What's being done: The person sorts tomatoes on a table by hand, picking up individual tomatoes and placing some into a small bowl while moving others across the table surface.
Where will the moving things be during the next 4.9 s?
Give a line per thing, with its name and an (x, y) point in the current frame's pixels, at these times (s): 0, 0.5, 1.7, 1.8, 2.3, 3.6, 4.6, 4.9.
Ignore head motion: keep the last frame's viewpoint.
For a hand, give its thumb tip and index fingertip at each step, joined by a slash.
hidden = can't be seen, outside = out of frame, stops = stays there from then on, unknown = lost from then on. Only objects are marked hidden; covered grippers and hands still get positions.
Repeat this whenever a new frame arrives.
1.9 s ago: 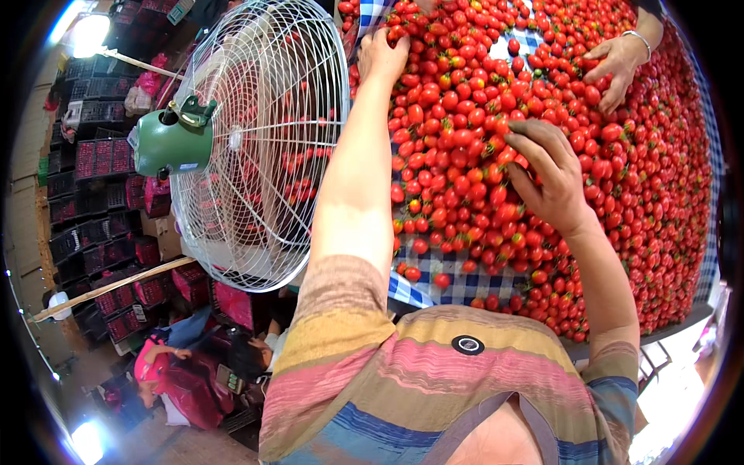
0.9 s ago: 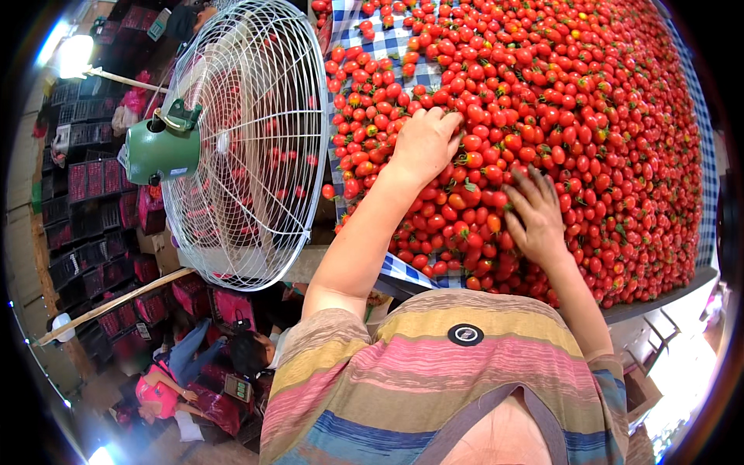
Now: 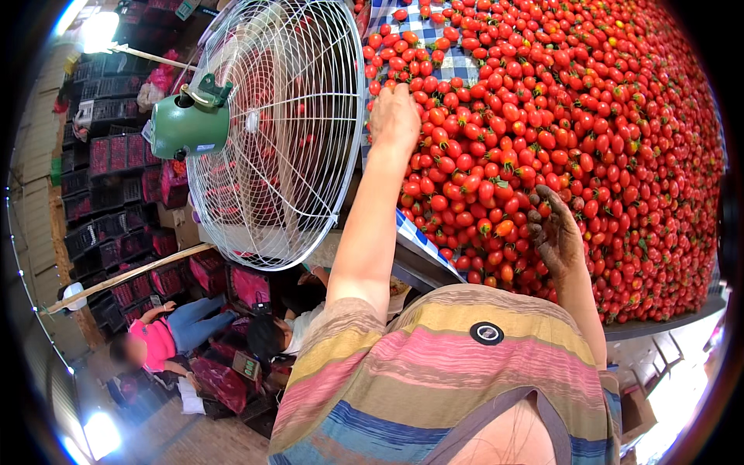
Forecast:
handful of red cherry tomatoes: hidden (533, 200) (563, 207) (563, 207) (562, 202) (550, 222) (555, 210) (553, 207)
left hand: (419, 95)/(413, 88) (516, 148)/(510, 129) (479, 33)/(457, 11) (469, 33)/(445, 12) (464, 180)/(451, 148) (462, 74)/(445, 51) (494, 61)/(493, 55) (535, 134)/(531, 118)
right hand: (554, 198)/(537, 189) (553, 185)/(529, 179) (570, 187)/(558, 188) (569, 186)/(557, 188) (570, 181)/(557, 181) (557, 198)/(539, 200) (569, 196)/(551, 183) (576, 193)/(551, 174)

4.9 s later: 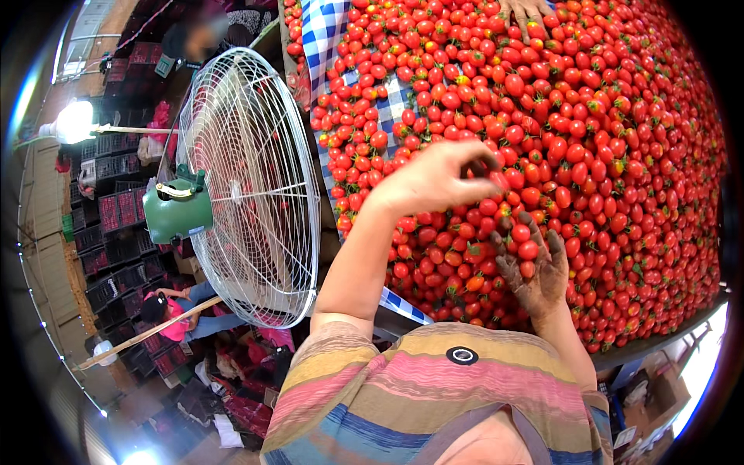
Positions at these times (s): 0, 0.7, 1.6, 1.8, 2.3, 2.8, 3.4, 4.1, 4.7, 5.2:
handful of red cherry tomatoes: (527, 249) (545, 256) (623, 369) (621, 357) hidden hidden hidden hidden hidden hidden
handful of red cherry tomatoes: hidden hidden hidden hidden hidden (496, 275) (529, 269) (526, 269) stops
left hand: (491, 182)/(488, 159) (386, 84)/(365, 68) (436, 246)/(428, 218) (392, 125)/(383, 112) (378, 106)/(367, 96) (456, 273)/(449, 246) (439, 219)/(424, 180) (383, 281)/(374, 271) (383, 255)/(371, 234) (367, 271)/(365, 258)
right hand: (552, 228)/(522, 212) (564, 243)/(545, 231) (636, 369)/(639, 352) (633, 365)/(631, 355) (631, 327)/(636, 309) (511, 255)/(493, 249) (526, 247)/(521, 228) (523, 247)/(516, 230) stops

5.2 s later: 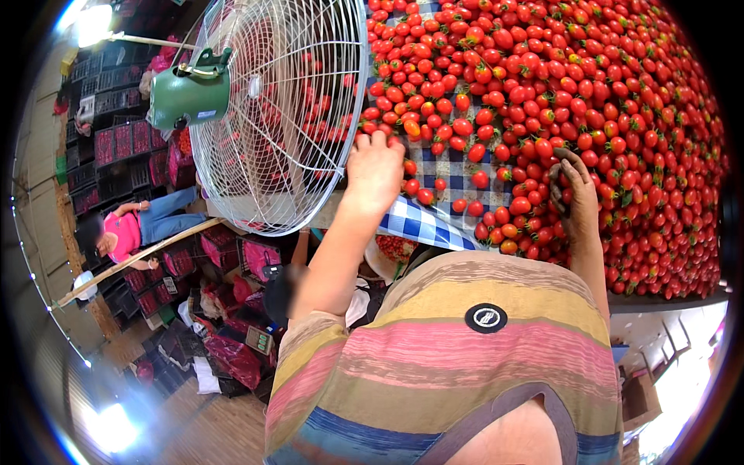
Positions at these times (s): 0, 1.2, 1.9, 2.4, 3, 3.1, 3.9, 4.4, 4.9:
handful of red cherry tomatoes: (563, 186) (557, 183) (644, 339) hidden hidden hidden hidden hidden hidden
red cherry tomato: hidden hidden hidden hidden (641, 261) (665, 303) hidden hidden hidden
left hand: (401, 165)/(400, 151) (443, 67)/(418, 40) (447, 100)/(443, 91) (452, 71)/(448, 54) (591, 196)/(600, 163) (585, 199)/(605, 175) (392, 126)/(383, 109) (395, 167)/(386, 147) (464, 224)/(470, 200)
right hand: (563, 162)/(555, 149) (556, 163)/(548, 150) (657, 332)/(658, 323) (650, 311)/(658, 302) (652, 247)/(646, 232) (674, 296)/(675, 283) (602, 222)/(630, 191) (434, 132)/(412, 95) (416, 164)/(407, 133)

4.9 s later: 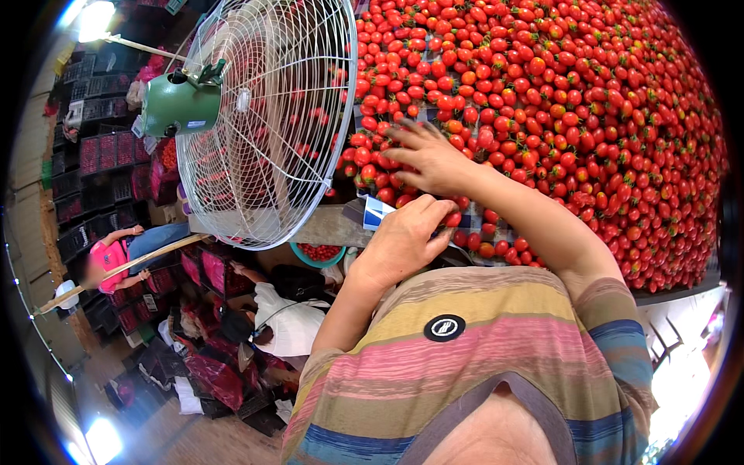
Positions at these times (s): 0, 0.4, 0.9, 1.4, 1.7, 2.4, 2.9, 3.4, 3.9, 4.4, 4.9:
red cherry tomato: (452, 219) (590, 235) hidden hidden hidden hidden hidden hidden hidden hidden hidden
handful of red cherry tomatoes: hidden hidden hidden hidden (573, 205) (575, 238) (567, 233) hidden hidden hidden hidden
left hand: (446, 232)/(451, 209) (466, 187)/(466, 159) (520, 167)/(523, 128) (500, 237)/(517, 218) (434, 198)/(443, 180) (530, 183)/(536, 172) (570, 218)/(582, 185) (501, 189)/(511, 173) (492, 231)/(497, 230) (439, 231)/(435, 224) (390, 199)/(382, 182)
right hand: (398, 178)/(390, 149) (600, 229)/(584, 215) (644, 307)/(659, 307) (587, 220)/(592, 195) (565, 218)/(565, 203) (586, 231)/(580, 217) (586, 216)/(567, 207) (625, 325)/(639, 323) (575, 159)/(580, 137) (541, 224)/(540, 184) (515, 260)/(489, 239)

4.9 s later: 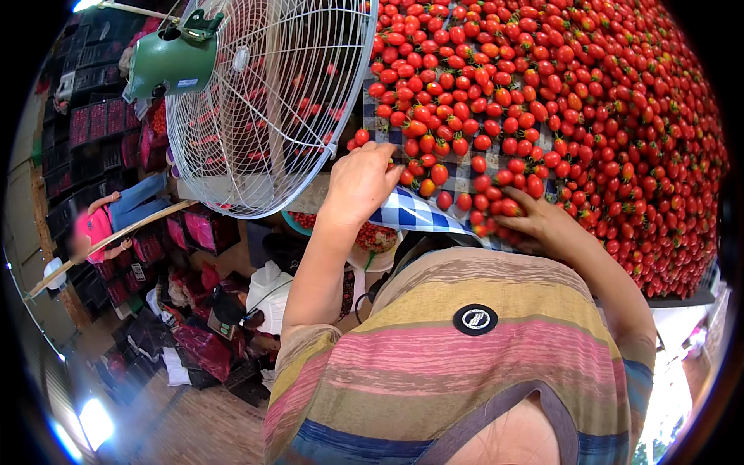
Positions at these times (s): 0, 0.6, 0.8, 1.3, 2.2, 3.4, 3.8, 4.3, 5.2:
left hand: (397, 170)/(390, 151) (440, 135)/(430, 120) (447, 108)/(436, 95) (430, 104)/(420, 97) (502, 225)/(511, 214) outside (466, 101)/(463, 63) (458, 188)/(468, 162) (539, 93)/(527, 54)
right hand: (521, 247)/(498, 223) (541, 135)/(548, 109) (521, 133)/(532, 100) (464, 168)/(469, 129) (616, 327)/(620, 326) (521, 167)/(524, 151) (528, 172)/(531, 158) (535, 168)/(538, 159) (654, 281)/(669, 279)

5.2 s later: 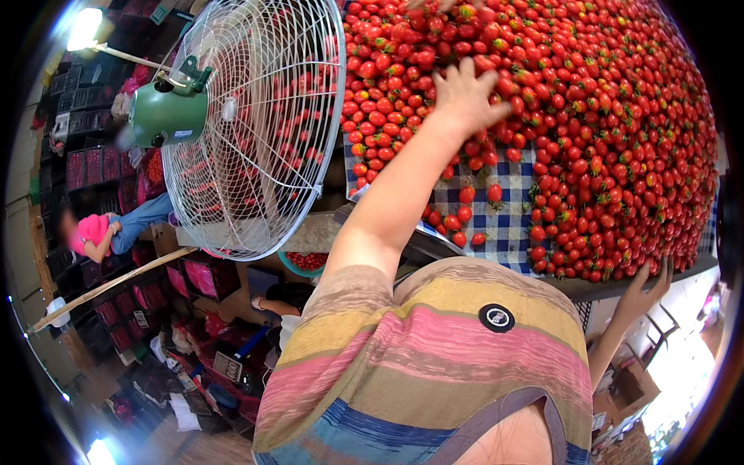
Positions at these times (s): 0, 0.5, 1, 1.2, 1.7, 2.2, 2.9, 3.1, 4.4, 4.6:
handful of red cherry tomatoes: hidden hidden hidden hidden hidden (511, 179) (591, 217) (617, 301) hidden hidden
left hand: (503, 111)/(489, 76) (398, 154)/(393, 133) (392, 130)/(382, 119) (414, 97)/(407, 80) (404, 129)/(386, 120) (419, 127)/(407, 108) (429, 155)/(430, 133) (416, 174)/(419, 163) (482, 213)/(494, 174) (429, 193)/(431, 158)
right hand: (645, 263)/(661, 256) (489, 133)/(494, 99) (490, 192)/(489, 168) (496, 160)/(494, 141) (491, 170)/(481, 163) (517, 156)/(496, 152) (611, 205)/(601, 198) (633, 299)/(627, 288) (500, 238)/(505, 195) (477, 224)/(475, 181)

